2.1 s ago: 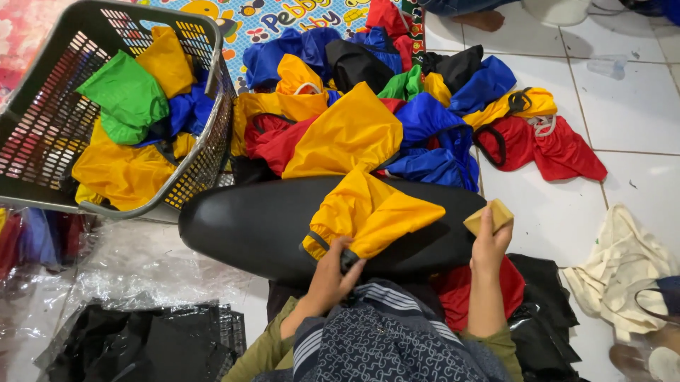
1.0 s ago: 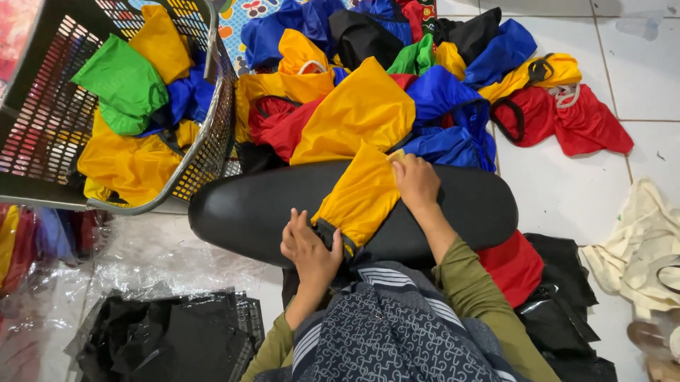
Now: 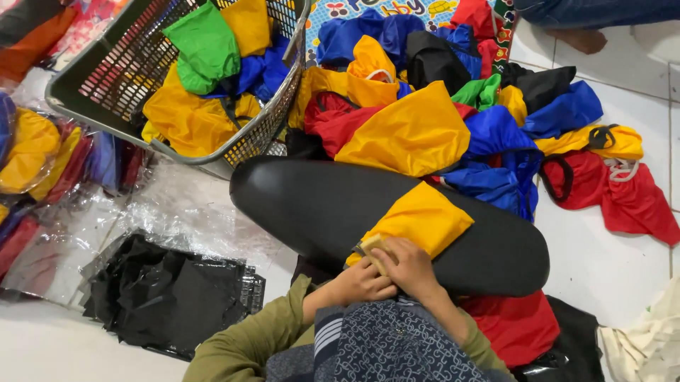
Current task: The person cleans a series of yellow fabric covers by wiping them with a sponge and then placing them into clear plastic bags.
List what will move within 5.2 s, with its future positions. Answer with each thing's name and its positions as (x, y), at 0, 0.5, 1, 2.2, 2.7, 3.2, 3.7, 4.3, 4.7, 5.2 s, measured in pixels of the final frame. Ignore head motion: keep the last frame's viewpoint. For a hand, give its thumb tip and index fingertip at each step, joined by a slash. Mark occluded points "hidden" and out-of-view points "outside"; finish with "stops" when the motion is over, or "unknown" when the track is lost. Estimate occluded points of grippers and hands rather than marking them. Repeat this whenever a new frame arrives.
yellow fabric cover with grey straps: (416, 225) (414, 231) (418, 244) (404, 235) (394, 287) (389, 266) stops
tan sponge: (375, 248) (406, 235) (438, 245) (460, 247) stops
bunch of clear plastic bags: hidden hidden hidden hidden hidden (236, 236) (236, 236) (236, 236) (233, 244) (246, 260)
left hand: (396, 280)/(392, 284) (405, 280)/(403, 286) (403, 262)/(419, 254) (395, 222)/(390, 213) (403, 274)/(406, 250) (250, 240)/(229, 230) (224, 247)/(225, 245) (277, 250)/(250, 235) (242, 255)/(248, 251) (241, 246)/(212, 257)
right hand: (376, 250)/(388, 248) (407, 234)/(419, 234) (448, 238)/(433, 242) (459, 240)/(474, 248) (383, 275)/(381, 229) (384, 264)/(392, 234) (385, 264)/(393, 235) (382, 263)/(390, 233) (385, 260)/(390, 236) (386, 259)/(391, 235)

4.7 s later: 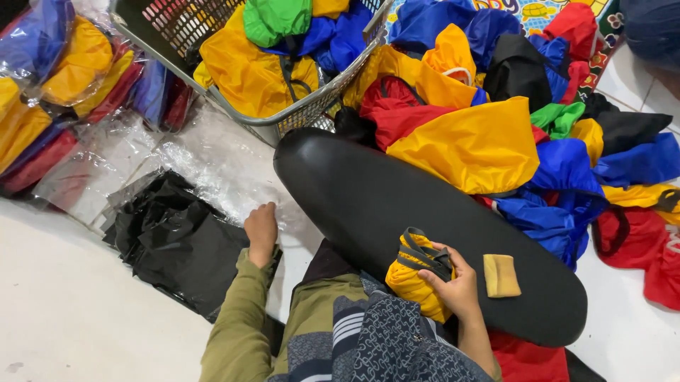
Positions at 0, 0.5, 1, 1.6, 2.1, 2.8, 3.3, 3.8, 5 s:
bunch of clear plastic bags: (260, 207) (269, 226) (270, 218) (273, 231) (263, 248) (242, 228) (224, 211) (81, 166) (125, 181)
left hand: (265, 219)/(272, 216) (267, 210)/(236, 213) (270, 218)/(260, 225) (270, 214)/(253, 210) (249, 233)/(251, 238) (219, 233)/(218, 235) (210, 225)/(207, 224) (81, 196)/(105, 225) (266, 203)/(262, 199)

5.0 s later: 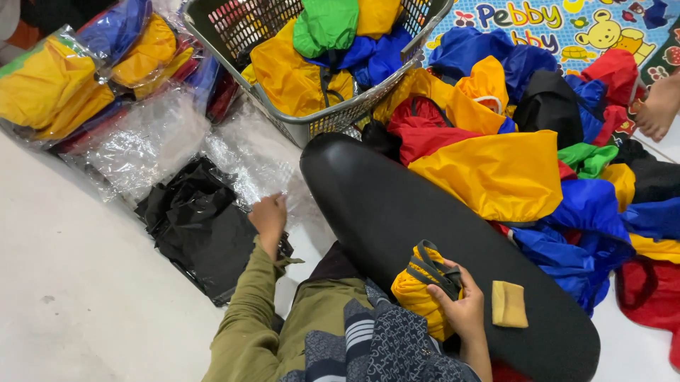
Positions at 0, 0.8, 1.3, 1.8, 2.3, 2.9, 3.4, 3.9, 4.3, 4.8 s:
yellow fabric cover with grey straps: (427, 286) (449, 313) (456, 312) (458, 309) (442, 296) (434, 240) (434, 221) (426, 222) (426, 223) (432, 251)
clear plastic bag: (260, 170) (403, 204) (400, 208) (434, 223) (431, 227) (435, 228) (431, 240) (422, 242) (420, 239) (431, 264)
left hand: (284, 198)/(281, 194) (418, 269)/(411, 254) (421, 258)/(417, 257) (446, 278)/(446, 277) (439, 291)/(450, 283) (435, 299)/(456, 286) (396, 258)/(423, 247) (396, 260)/(405, 258) (396, 254)/(403, 250) (392, 279)/(407, 272)
right hand: (429, 283)/(441, 261) (455, 303)/(482, 285) (470, 298)/(478, 285) (470, 302)/(503, 311) (447, 305)/(463, 311) (421, 293)/(422, 288) (422, 320)/(410, 306) (470, 298)/(451, 285) (439, 288)/(436, 266) (463, 324)/(461, 306)

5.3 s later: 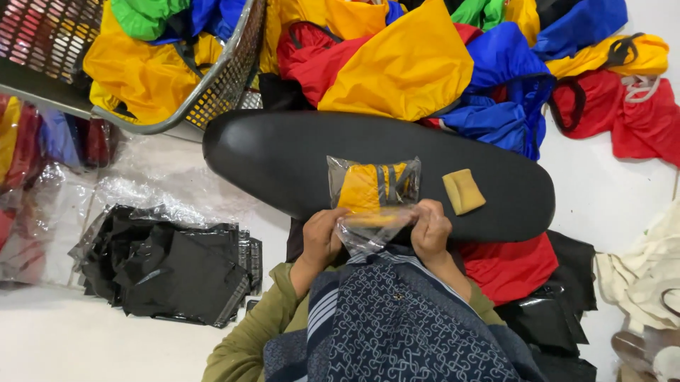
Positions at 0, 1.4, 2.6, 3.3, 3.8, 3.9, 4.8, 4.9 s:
yellow fabric cover with grey straps: (374, 191) (380, 186) (374, 187) (362, 184) stops
clear plastic bag: (374, 199) (380, 185) (374, 180) (361, 181) stops
black plastic mailer bag: (197, 274) (197, 274) (197, 274) (197, 274) (193, 278) (192, 276) (173, 198) (212, 179)
left hand: (336, 219)/(347, 210) (399, 200)/(408, 173) (374, 171)/(374, 142) (239, 257)/(199, 259) (238, 273)/(208, 266) (239, 277)/(211, 267) (195, 195)/(178, 205) (252, 185)/(231, 188)
right hand: (426, 205)/(416, 206) (420, 186)/(417, 183) (380, 176)/(383, 146) (379, 176)/(373, 148) (379, 178)/(375, 151) stops

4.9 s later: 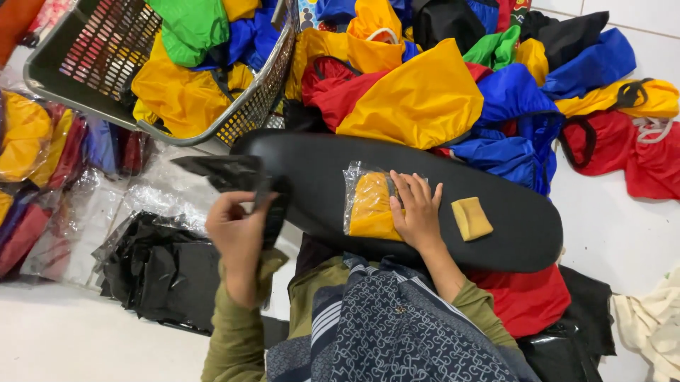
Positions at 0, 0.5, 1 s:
yellow fabric cover with grey straps: (375, 205) (399, 231) (442, 231)
clear plastic bag: (375, 202) (400, 229) (443, 230)
black plastic mailer bag: (239, 183) (297, 182) (319, 192)
left hand: (271, 196)/(251, 197) (343, 215)/(337, 194) (356, 203)/(356, 197)
right hand: (394, 200)/(392, 175) (404, 238)/(422, 214) (457, 235)/(499, 204)

